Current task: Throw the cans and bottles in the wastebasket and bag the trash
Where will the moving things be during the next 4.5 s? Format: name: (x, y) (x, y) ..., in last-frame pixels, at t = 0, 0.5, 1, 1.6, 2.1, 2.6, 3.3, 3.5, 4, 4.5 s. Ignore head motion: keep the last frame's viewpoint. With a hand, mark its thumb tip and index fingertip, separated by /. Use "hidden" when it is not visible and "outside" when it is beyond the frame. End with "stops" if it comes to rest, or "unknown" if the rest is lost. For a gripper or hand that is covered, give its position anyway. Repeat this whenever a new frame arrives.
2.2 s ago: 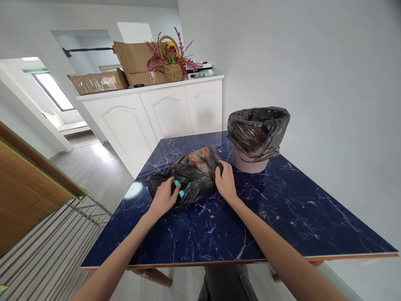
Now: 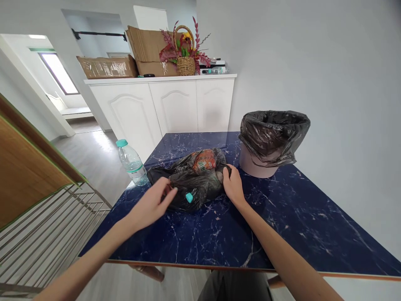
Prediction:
black plastic bag: (190, 179) (190, 178) (189, 180) (186, 184) (186, 184) (186, 185) (189, 178) (193, 175) (203, 168) (210, 167)
clear bottle with teal cap: (190, 196) (190, 197) (152, 195) (115, 179) (118, 176) stops
left hand: (175, 189)/(173, 191) (195, 196)/(185, 204) (133, 187)/(132, 182) (102, 161)/(98, 155) (111, 160)/(94, 173) (103, 164)/(79, 155) (172, 189)/(175, 188) (182, 184)/(187, 182) (188, 157)/(188, 151) (207, 162)/(197, 148)
right hand: (226, 168)/(225, 164) (227, 168)/(222, 165) (225, 169)/(218, 169) (224, 170)/(219, 169) (223, 170)/(220, 167) (211, 177)/(208, 169) (201, 181)/(203, 184) (220, 171)/(221, 175) (237, 163)/(239, 170) (239, 161)/(240, 168)

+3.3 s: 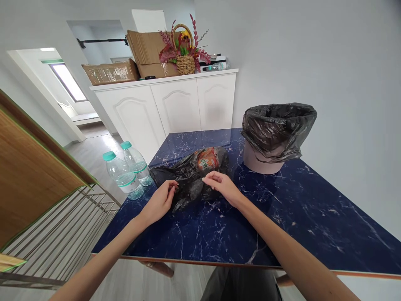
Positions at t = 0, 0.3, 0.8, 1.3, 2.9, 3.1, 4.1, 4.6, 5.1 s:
black plastic bag: (191, 176) (195, 173) (205, 166) (212, 164) hidden (216, 183) (199, 186) stops
orange soda can: hidden hidden (197, 158) (201, 155) (203, 187) (205, 187) (120, 210) (118, 207) (120, 206)
left hand: (175, 188)/(178, 186) (185, 182)/(190, 181) (190, 156)/(190, 149) (209, 160)/(200, 147) (197, 198)/(193, 181) (201, 198)/(195, 180) (112, 215)/(82, 202) (116, 203)/(93, 197) unknown
right hand: (203, 179)/(205, 182) (222, 168)/(223, 173) (239, 160)/(241, 166) (242, 157)/(243, 165) unknown

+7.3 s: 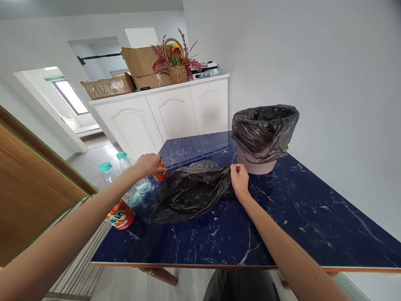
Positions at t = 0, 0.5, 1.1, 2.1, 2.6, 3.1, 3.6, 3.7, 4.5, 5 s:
black plastic bag: (192, 191) (192, 192) (191, 192) (183, 249) (199, 249) (202, 248) (206, 246) (207, 244) (209, 218) (214, 224)
left hand: (165, 169)/(160, 163) (163, 168)/(161, 162) (181, 186)/(178, 173) (143, 219)/(142, 223) (149, 253)/(171, 226) (176, 234)/(181, 214) (199, 239)/(202, 213) (199, 241)/(203, 213) (193, 278)/(208, 255) (163, 288)/(176, 271)
right hand: (231, 164)/(231, 168) (232, 165)/(232, 168) (231, 164)/(231, 168) (219, 279)/(224, 286) (218, 185)/(218, 179) (225, 198)/(234, 195) (233, 219)/(232, 207) (236, 226)/(234, 219) (237, 196)/(247, 201) (257, 205)/(266, 200)

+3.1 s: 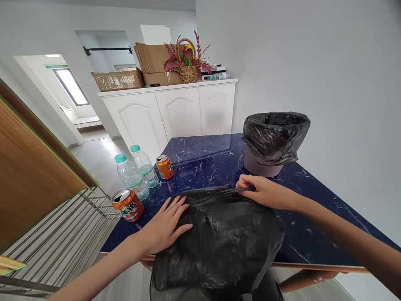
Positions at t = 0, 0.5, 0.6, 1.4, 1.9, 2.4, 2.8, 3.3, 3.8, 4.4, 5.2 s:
black plastic bag: (216, 241) (220, 239) (221, 237) (223, 213) (228, 218) (228, 215) (225, 221) (224, 215) (225, 216) (226, 209) (228, 206)
left hand: (188, 227)/(191, 208) (212, 232)/(214, 208) (211, 235)/(215, 208) (207, 268)/(224, 246) (181, 275)/(194, 260) (219, 218)/(212, 198) (246, 198)/(240, 181) (211, 184)/(210, 175) (199, 278)/(216, 235) (181, 189)/(183, 183) (239, 205)/(240, 189)
right hand: (240, 193)/(249, 191) (249, 213)/(245, 204) (252, 220)/(247, 214) (252, 192)/(260, 199) (270, 203)/(277, 200) (279, 211)/(276, 194) (244, 199)/(240, 184) (246, 205)/(245, 187) (254, 216)/(249, 191) (270, 227)/(268, 237) (240, 211)/(239, 188)

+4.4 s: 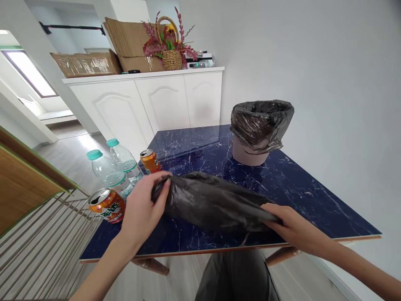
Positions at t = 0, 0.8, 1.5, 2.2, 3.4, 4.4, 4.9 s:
black plastic bag: (214, 203) (217, 199) (215, 199) (212, 203) (219, 204) (206, 215) (191, 235)
left hand: (165, 187)/(167, 180) (228, 197)/(228, 181) (189, 189)/(192, 175) (180, 236)/(188, 210) (173, 221)/(179, 208) (193, 200)/(186, 195) (183, 207)/(180, 201)
right hand: (257, 216)/(256, 225) (229, 203)/(227, 180) (239, 203)/(233, 185) (247, 199)/(239, 181) (186, 255)/(182, 220) (192, 248)/(177, 228) outside

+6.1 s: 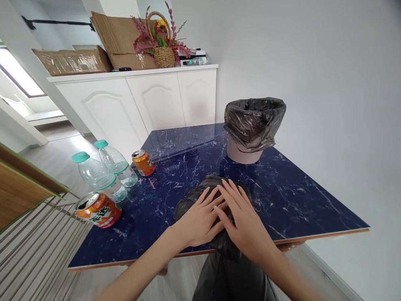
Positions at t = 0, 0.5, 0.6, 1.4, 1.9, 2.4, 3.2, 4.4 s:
black plastic bag: (216, 213) (218, 213) (217, 213) (221, 214) (232, 211) (229, 207) (220, 199) (274, 180)
left hand: (230, 223)/(238, 198) (211, 222)/(219, 198) (208, 221)/(217, 199) (206, 249)/(214, 210) (206, 199)/(207, 183) (212, 219)/(219, 197) (198, 209)/(200, 195) (199, 212)/(202, 200)
right hand: (219, 207)/(216, 185) (222, 206)/(223, 188) (223, 205)/(224, 187) (252, 246)/(227, 231) (260, 207)/(264, 183) (219, 221)/(213, 200) (238, 208)/(221, 198) (263, 186)/(281, 171)

